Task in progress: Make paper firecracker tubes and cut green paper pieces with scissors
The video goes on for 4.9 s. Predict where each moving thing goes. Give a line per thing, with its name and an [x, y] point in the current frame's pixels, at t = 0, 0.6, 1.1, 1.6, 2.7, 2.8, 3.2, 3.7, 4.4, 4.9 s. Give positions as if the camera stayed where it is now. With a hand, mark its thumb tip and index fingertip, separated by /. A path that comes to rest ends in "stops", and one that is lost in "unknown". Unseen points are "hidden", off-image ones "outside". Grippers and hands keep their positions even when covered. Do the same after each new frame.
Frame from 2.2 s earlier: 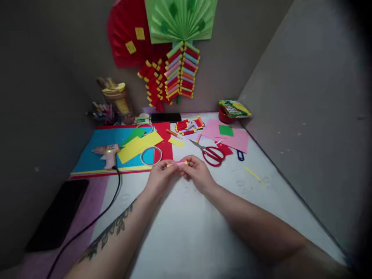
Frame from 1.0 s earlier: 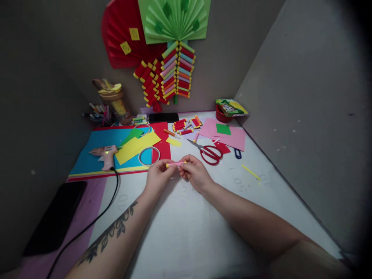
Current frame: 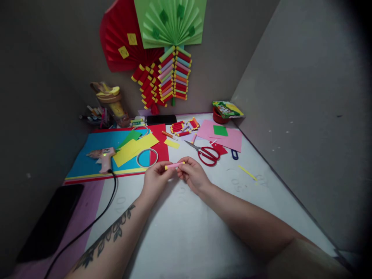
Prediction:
pink paper tube with yellow ends: [175, 165] [174, 168] [178, 166] [176, 167] [178, 171] stops
left hand: [175, 168]/[173, 165] [174, 168]/[173, 166] [171, 166]/[169, 163] [169, 164]/[164, 161] [170, 167]/[170, 168] [170, 167]/[170, 168] [171, 168]/[170, 170] [171, 168]/[170, 170] [168, 166]/[167, 167] [167, 166]/[167, 166]
right hand: [179, 166]/[180, 163] [176, 170]/[177, 167] [177, 169]/[179, 165] [176, 169]/[176, 167] [176, 174]/[172, 166] stops

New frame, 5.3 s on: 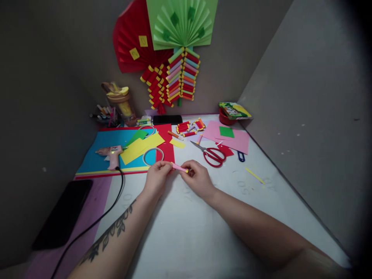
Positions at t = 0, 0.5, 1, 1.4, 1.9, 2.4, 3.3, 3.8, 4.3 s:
pink paper tube with yellow ends: [180, 168] [179, 166] [180, 168] [179, 168] [181, 162] [172, 163] [181, 170] stops
left hand: [172, 165]/[171, 165] [176, 167]/[175, 157] [175, 170]/[177, 167] [176, 170]/[178, 167] [172, 164]/[170, 159] [179, 165]/[180, 165] [185, 174]/[184, 180] [185, 176]/[185, 180] [184, 171]/[184, 173]
right hand: [182, 172]/[182, 170] [184, 169]/[184, 167] [183, 169]/[183, 161] [182, 169]/[184, 168] [186, 166]/[188, 165] [181, 177]/[177, 172] [183, 166]/[183, 168] stops

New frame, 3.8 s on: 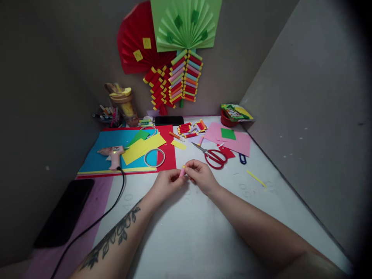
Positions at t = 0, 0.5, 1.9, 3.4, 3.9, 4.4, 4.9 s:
pink paper tube with yellow ends: [182, 173] [181, 173] [181, 174] [182, 175] [180, 172] [178, 168] [173, 163]
left hand: [186, 177]/[186, 182] [185, 172]/[185, 174] [182, 173]/[184, 181] [185, 171]/[185, 166] [185, 172]/[184, 165] [181, 168]/[177, 163] [173, 163]/[164, 158]
right hand: [184, 168]/[185, 169] [183, 170]/[186, 170] [183, 171]/[186, 173] [181, 171]/[185, 169] [181, 177]/[182, 168] [179, 173]/[183, 166] [182, 170]/[185, 168]

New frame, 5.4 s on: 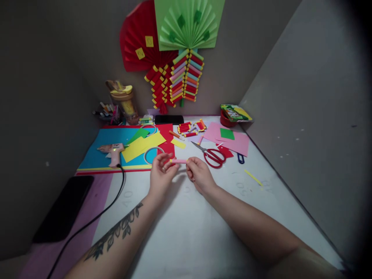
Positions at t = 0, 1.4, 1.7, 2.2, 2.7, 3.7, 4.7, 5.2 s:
pink paper tube with yellow ends: [180, 161] [182, 165] [183, 164] [182, 163] [178, 162] [193, 139] hidden hidden
left hand: [177, 165]/[167, 156] [173, 168]/[173, 170] [173, 166]/[172, 169] [177, 170]/[179, 160] [174, 165]/[174, 162] [169, 162]/[164, 168] [164, 157]/[166, 161] [174, 165]/[176, 166]
right hand: [187, 161]/[189, 165] [190, 163]/[193, 165] [191, 163]/[193, 165] [190, 163]/[190, 164] [187, 164]/[186, 157] [198, 137]/[198, 136] [168, 159]/[163, 158] [181, 164]/[179, 166]

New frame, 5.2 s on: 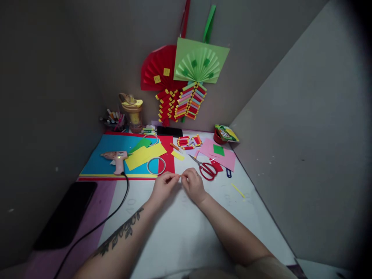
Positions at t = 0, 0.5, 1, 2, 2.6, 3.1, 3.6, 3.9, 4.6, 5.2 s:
small yellow paper piece: [178, 156] [178, 156] [176, 155] [186, 161] [203, 152] stops
thin white tape roll: [156, 165] [156, 165] [156, 165] [157, 167] [156, 161] [150, 161] stops
small pink paper square: hidden hidden hidden hidden hidden hidden hidden [219, 155] [193, 172] [174, 171]
left hand: [178, 177]/[180, 178] [153, 164]/[151, 173] [157, 166]/[155, 173] [159, 172]/[159, 174] [157, 167]/[157, 168] [157, 167]/[154, 165] [158, 168]/[155, 167] [157, 168]/[155, 167] [179, 177]/[177, 169] [175, 178]/[174, 172]
right hand: [184, 176]/[182, 178] [185, 163]/[185, 166] [180, 159]/[178, 160] [189, 161]/[189, 159] [218, 147]/[216, 146] [212, 155]/[212, 153] [214, 155]/[212, 156] [216, 150]/[214, 151] [201, 169]/[204, 169] [207, 170]/[208, 167]

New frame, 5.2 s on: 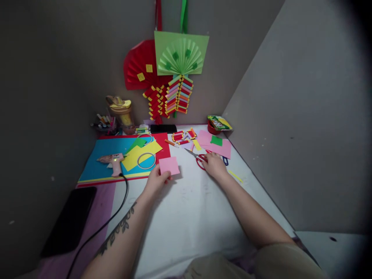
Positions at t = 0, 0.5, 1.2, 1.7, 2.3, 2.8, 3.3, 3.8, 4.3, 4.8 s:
red-handled scissors: [199, 159] [197, 165] [189, 173] [180, 181] stops
small pink paper square: [169, 166] [161, 160] [160, 159] [163, 160] [163, 160] [162, 160] [163, 160] [162, 161] [164, 162] [166, 162]
left hand: [171, 172]/[171, 168] [164, 165]/[161, 162] [163, 165]/[159, 163] [166, 167]/[162, 164] [165, 166]/[162, 163] [165, 167]/[162, 164] [165, 167]/[162, 164] [166, 167]/[162, 163] [168, 168]/[164, 163] [169, 169]/[165, 165]
right hand: [202, 161]/[203, 158] [201, 171]/[202, 166] unknown

